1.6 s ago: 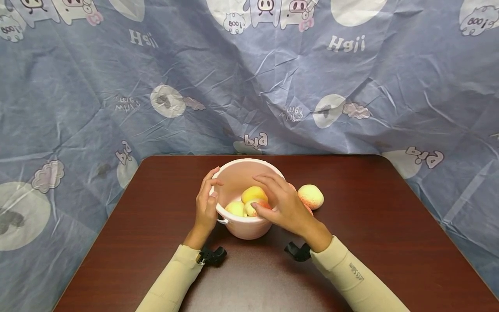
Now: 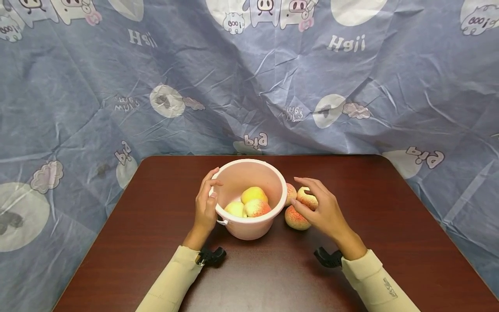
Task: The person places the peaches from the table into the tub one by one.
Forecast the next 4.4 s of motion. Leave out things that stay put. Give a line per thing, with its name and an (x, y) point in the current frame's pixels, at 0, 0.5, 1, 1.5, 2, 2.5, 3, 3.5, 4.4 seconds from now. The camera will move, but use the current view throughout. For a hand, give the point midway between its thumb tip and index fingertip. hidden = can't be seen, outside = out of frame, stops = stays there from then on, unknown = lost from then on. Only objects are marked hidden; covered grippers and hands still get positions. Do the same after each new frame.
right hand: (299, 192) (302, 196) (303, 201) (303, 205) (303, 209) (304, 211) (303, 212) (303, 216) (303, 216)

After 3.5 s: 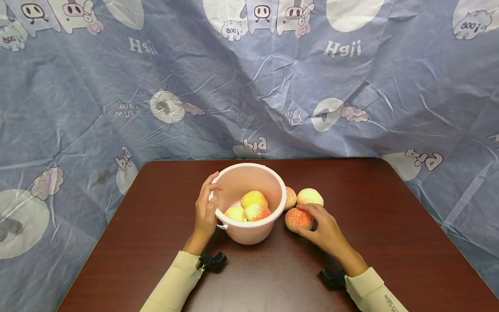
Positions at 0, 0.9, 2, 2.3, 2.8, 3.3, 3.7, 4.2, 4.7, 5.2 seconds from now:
red-blushed peach: (299, 220) (298, 220) (298, 219) (300, 218) (300, 215) (302, 212) (303, 208) (304, 205) (307, 201) (306, 196)
right hand: (303, 219) (303, 219) (303, 218) (304, 216) (306, 213) (307, 211) (309, 208) (310, 205) (314, 200) (313, 195)

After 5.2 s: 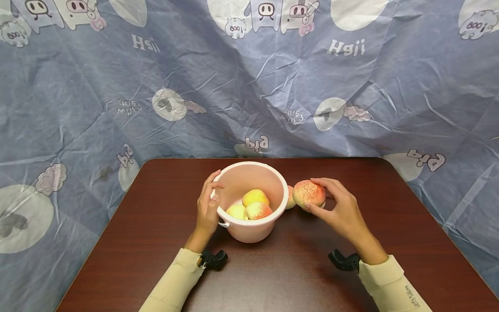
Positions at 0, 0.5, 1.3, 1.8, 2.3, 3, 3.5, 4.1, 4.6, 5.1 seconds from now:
red-blushed peach: (309, 195) (308, 191) (303, 178) (292, 174) (278, 172) (260, 173) (252, 172) (248, 175) stops
right hand: (315, 194) (315, 189) (310, 177) (299, 175) (284, 172) (267, 171) (257, 170) (252, 173) (251, 175) (251, 177)

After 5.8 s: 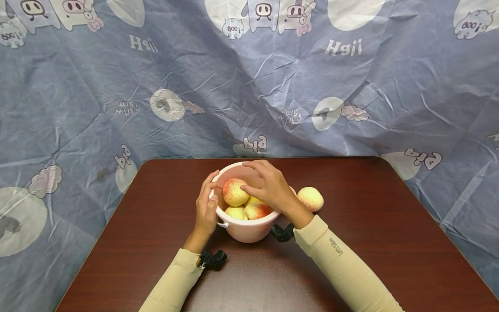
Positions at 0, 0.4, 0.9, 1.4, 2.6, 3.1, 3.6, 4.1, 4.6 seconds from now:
right hand: (248, 176) (248, 177) (248, 176) (248, 174) (272, 176) (285, 178) (296, 180) (302, 182) (307, 185)

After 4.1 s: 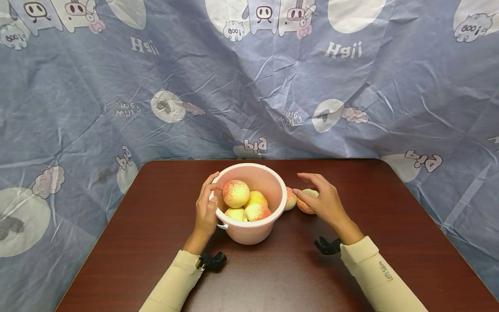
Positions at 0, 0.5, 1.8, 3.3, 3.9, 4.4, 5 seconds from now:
right hand: (302, 184) (308, 186) (312, 193) stops

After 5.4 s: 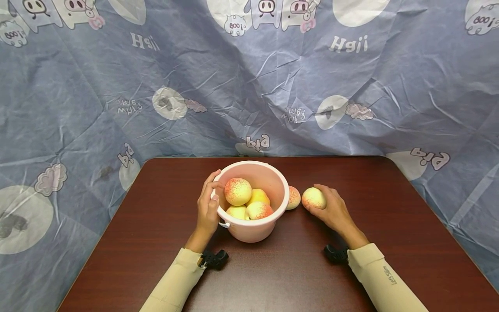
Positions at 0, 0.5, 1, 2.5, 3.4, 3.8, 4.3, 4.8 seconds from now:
pale yellow peach: (314, 199) (315, 199) (316, 197) (313, 190) (310, 183) (309, 180) (306, 175) (298, 172)
right hand: (316, 196) (318, 195) (320, 194) (316, 186) (313, 180) (312, 178) (309, 174) (300, 171)

